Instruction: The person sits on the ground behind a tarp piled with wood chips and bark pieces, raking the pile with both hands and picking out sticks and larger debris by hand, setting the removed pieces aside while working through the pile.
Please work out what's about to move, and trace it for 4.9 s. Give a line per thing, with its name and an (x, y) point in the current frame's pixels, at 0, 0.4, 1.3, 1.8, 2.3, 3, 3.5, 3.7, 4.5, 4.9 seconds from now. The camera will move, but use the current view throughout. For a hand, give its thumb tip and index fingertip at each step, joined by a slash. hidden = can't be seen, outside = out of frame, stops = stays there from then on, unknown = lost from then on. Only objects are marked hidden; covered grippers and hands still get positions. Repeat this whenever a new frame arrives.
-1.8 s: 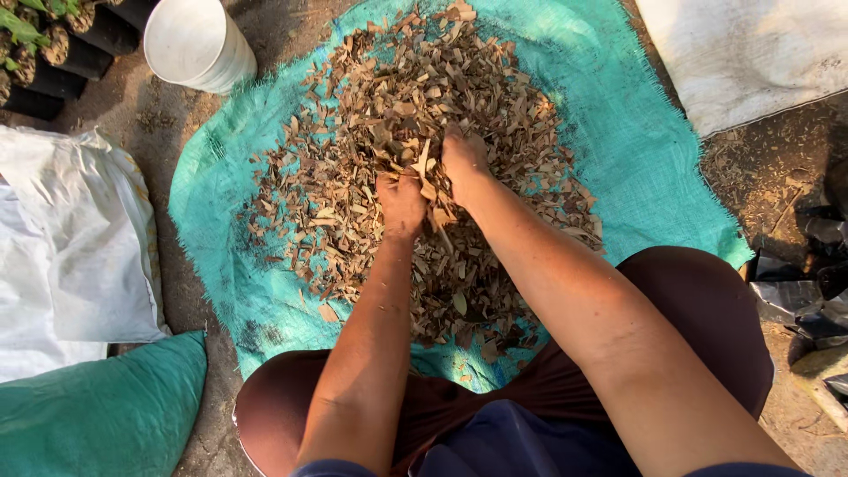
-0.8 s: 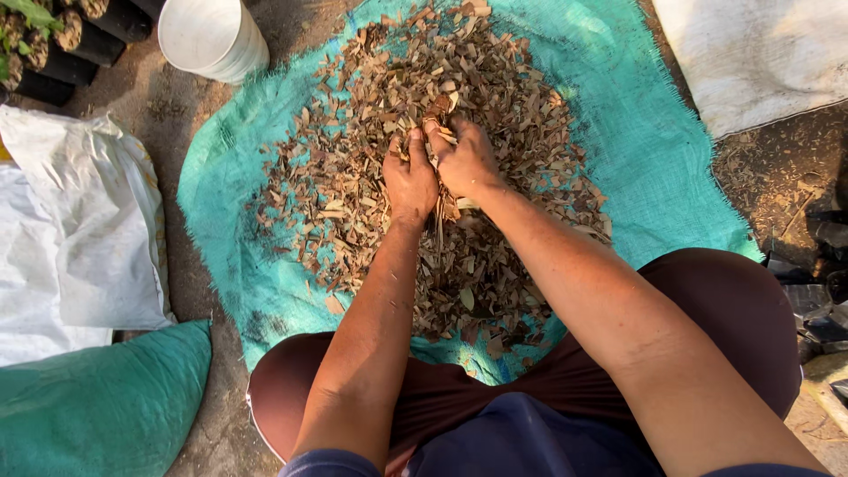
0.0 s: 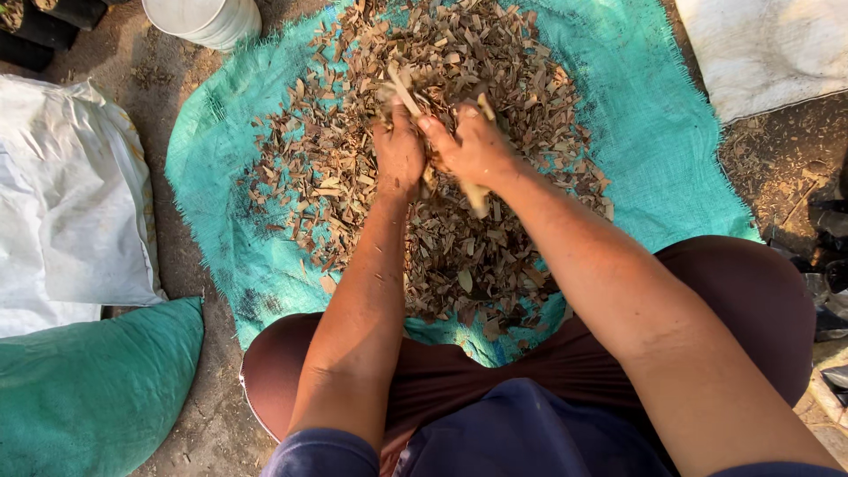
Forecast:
pile of wood chips and bark: (435, 148) (432, 154) (436, 151) (432, 152) (433, 155) (429, 164) (434, 169) (436, 183) (430, 186) (433, 168)
left hand: (395, 99)/(414, 120) (423, 104)/(399, 110) (446, 139)/(440, 116) (455, 138)/(442, 122) (421, 126)/(421, 122) (413, 125)/(422, 120) (411, 188)/(395, 197) (395, 214)/(374, 223) (393, 159)/(388, 162) (390, 164)/(344, 172)
right hand: (429, 123)/(451, 133) (455, 91)/(452, 99) (466, 91)/(454, 107) (447, 109)/(455, 92) (452, 108)/(449, 115) (444, 136)/(454, 140) (507, 161)/(534, 159) (525, 171)/(544, 165) (500, 122)/(493, 135) (554, 123)/(573, 113)

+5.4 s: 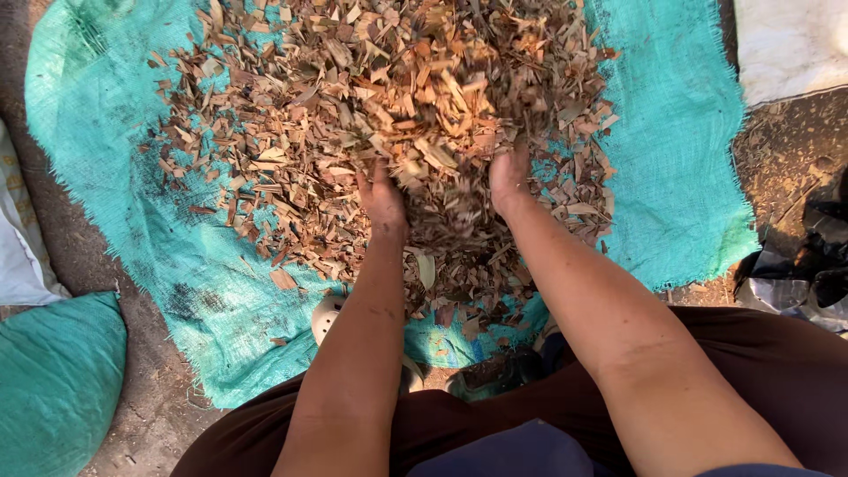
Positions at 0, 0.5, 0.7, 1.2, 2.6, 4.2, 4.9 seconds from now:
pile of wood chips and bark: (404, 133) (381, 128) (376, 127) (375, 125) (383, 150) (432, 113) (407, 116)
left hand: (378, 155)/(355, 166) (426, 87)/(424, 90) (412, 98)/(422, 94) (463, 111)/(475, 96) (428, 124)/(427, 103) (304, 77)/(262, 51) (399, 96)/(379, 104)
right hand: (497, 139)/(511, 120) (433, 115)/(432, 79) (430, 107)/(430, 67) (466, 60)/(461, 56) (451, 126)/(449, 133) (552, 66)/(575, 57) (456, 78)/(462, 61)

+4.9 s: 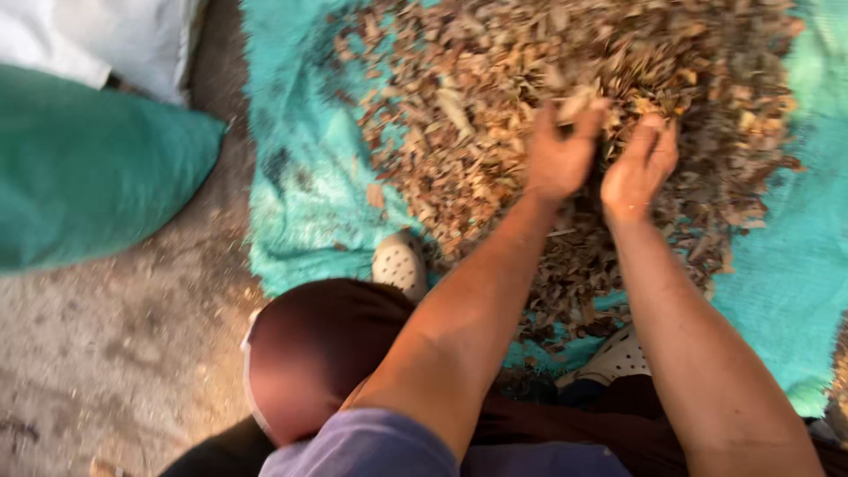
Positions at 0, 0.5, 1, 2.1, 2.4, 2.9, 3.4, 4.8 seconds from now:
pile of wood chips and bark: (583, 126) (525, 149) (549, 136) (552, 125) (546, 139) (555, 126) (564, 152) (586, 130)
left hand: (603, 104)/(564, 100) (573, 125)/(549, 97) (582, 163)/(564, 131) (551, 212)/(513, 197) (514, 185)/(477, 161) (450, 118)/(421, 113) (407, 173)/(387, 160) (566, 130)/(537, 93)
right hand: (654, 117)/(662, 106) (615, 134)/(611, 115) (619, 97)/(615, 94) (127, 276)/(157, 258) (604, 140)/(612, 109) (548, 47)/(555, 14) (430, 130)/(443, 82) (654, 131)/(694, 107)

